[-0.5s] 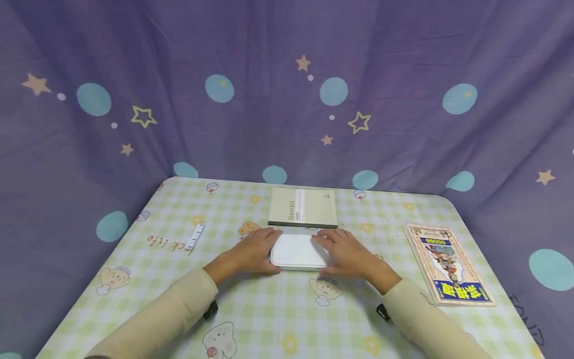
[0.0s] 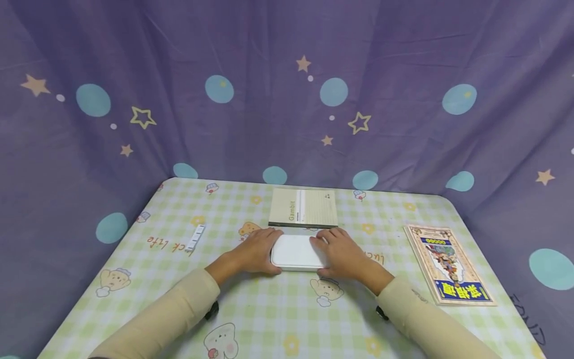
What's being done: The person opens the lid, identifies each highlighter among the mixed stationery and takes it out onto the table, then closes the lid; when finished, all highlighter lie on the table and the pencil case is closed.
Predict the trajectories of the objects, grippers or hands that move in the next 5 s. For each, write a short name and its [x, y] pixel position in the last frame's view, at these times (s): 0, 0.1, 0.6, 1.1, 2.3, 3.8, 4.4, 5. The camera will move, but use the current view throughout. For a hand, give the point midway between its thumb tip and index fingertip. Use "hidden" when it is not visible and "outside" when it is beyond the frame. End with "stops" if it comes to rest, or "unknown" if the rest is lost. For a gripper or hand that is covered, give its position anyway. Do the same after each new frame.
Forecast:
right hand: [307, 255] [307, 254] [307, 255] [308, 256] [324, 247] [331, 209] [333, 208] [335, 212]

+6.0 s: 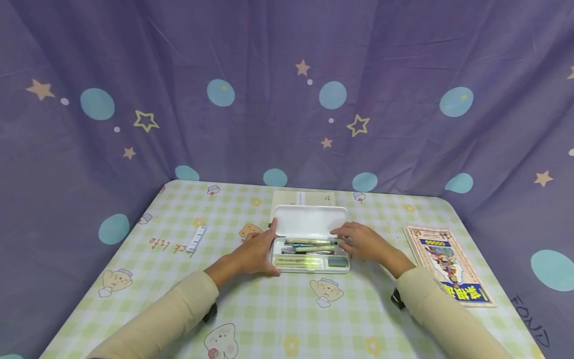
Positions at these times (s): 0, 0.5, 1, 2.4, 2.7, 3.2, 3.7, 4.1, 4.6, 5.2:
pale yellow highlighter: [316, 248] [316, 248] [316, 248] [323, 244] [332, 240] [353, 239] [366, 244] [370, 247] stops
right hand: [328, 239] [327, 248] [325, 250] [334, 243] [342, 240] [358, 241] [372, 244] [380, 248] stops

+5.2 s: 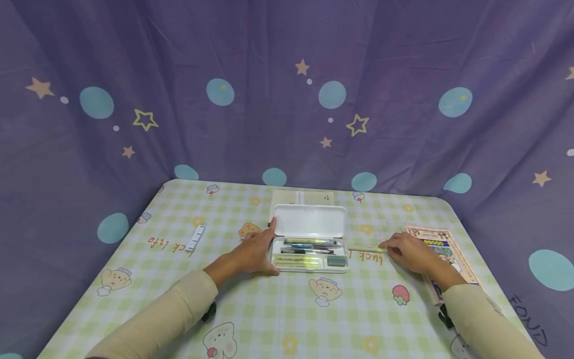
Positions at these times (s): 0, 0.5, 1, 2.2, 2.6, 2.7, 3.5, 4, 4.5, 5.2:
pale yellow highlighter: [309, 241] [309, 241] [309, 241] [309, 241] [308, 241] [308, 241] [308, 240] [308, 240] [317, 237] [340, 237]
right hand: [376, 250] [375, 244] [356, 239] [318, 242] [316, 243] [316, 243] [315, 242] [317, 242] [327, 240] [349, 241]

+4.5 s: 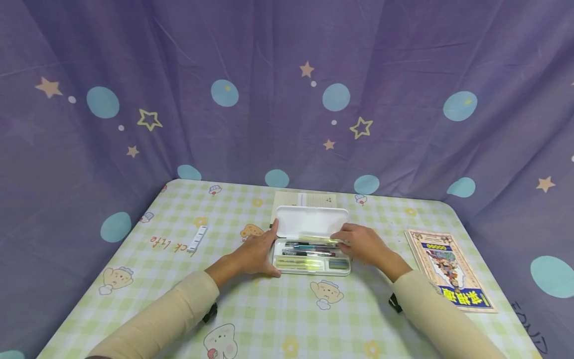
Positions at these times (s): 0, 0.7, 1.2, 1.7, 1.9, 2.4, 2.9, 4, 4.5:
pale yellow highlighter: [319, 239] [342, 239] [360, 243] [372, 251] stops
right hand: [328, 242] [351, 243] [371, 248] [384, 256] [383, 259] [380, 261] [383, 259] [360, 251] [334, 254]

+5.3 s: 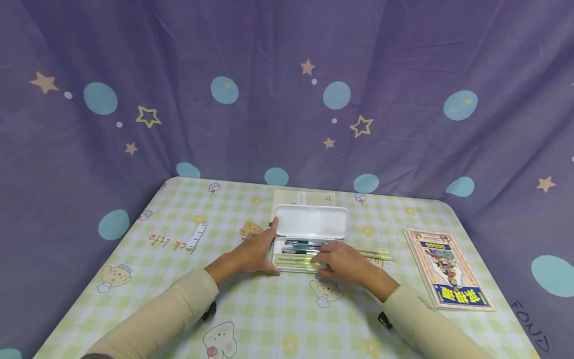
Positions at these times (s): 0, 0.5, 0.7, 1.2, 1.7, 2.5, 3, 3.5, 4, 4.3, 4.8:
pale yellow highlighter: [299, 256] [299, 257] [299, 257] [299, 257] [305, 258] [330, 248] [352, 244] [365, 243] [370, 245] stops
right hand: [308, 267] [307, 268] [307, 268] [309, 265] [316, 260] [339, 250] [358, 246] [373, 244] [378, 246] stops

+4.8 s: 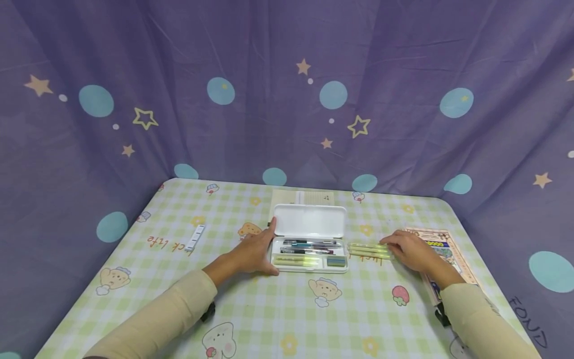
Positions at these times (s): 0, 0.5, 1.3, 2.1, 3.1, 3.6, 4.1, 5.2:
right hand: [377, 245] [376, 243] [348, 248] [311, 252] [303, 264] [303, 264] [303, 263] [301, 270]

